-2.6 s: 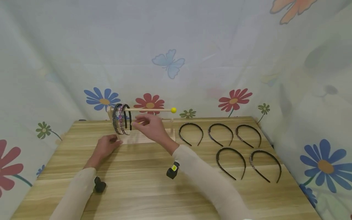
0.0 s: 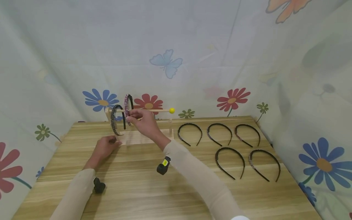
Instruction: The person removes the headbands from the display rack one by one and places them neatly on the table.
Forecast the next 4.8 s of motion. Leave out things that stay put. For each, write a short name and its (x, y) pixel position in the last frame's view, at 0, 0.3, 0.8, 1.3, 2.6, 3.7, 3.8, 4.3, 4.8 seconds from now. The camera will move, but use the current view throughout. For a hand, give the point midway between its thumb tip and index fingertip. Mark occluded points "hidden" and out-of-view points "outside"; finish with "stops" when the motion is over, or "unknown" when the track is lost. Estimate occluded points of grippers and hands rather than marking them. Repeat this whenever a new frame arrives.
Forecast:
purple-beaded toothed headband: (129, 108) (132, 106) (140, 104) (153, 104) (181, 108) (189, 128) (189, 130) (191, 138) (193, 148)
right hand: (126, 116) (128, 114) (136, 112) (147, 112) (170, 115) (174, 130) (175, 132) (176, 138) (177, 146)

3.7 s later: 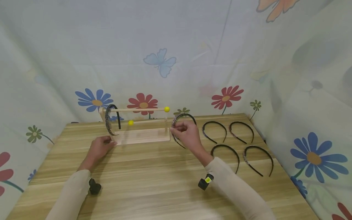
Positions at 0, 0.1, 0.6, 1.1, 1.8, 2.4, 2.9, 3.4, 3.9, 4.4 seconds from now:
purple-beaded toothed headband: (184, 126) (184, 128) (187, 136) (188, 146) (190, 153) (189, 157) stops
right hand: (169, 128) (170, 130) (172, 137) (172, 144) (173, 152) (173, 154) (173, 154) (174, 151) (163, 137) (145, 125)

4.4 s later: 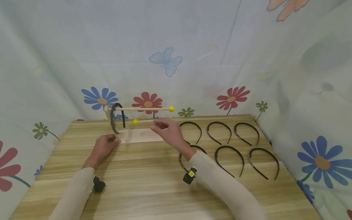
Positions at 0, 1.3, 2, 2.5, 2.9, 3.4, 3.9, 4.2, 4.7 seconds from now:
black toothed headband: (117, 118) (117, 118) (117, 118) (117, 117) (119, 112) (123, 106) (133, 103) (140, 102) (151, 101)
right hand: (149, 124) (115, 122) (111, 125) (113, 125) (115, 121) (118, 116) (129, 112) (135, 111) (145, 110)

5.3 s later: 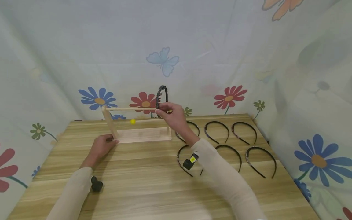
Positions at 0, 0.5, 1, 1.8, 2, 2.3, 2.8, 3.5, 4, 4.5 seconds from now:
black toothed headband: (162, 100) (168, 102) (173, 106) (167, 125) (164, 131) (162, 138) (161, 148) (159, 155) (160, 158) (159, 159)
right hand: (154, 109) (158, 110) (161, 115) (153, 131) (150, 136) (146, 142) (145, 149) (143, 155) stops

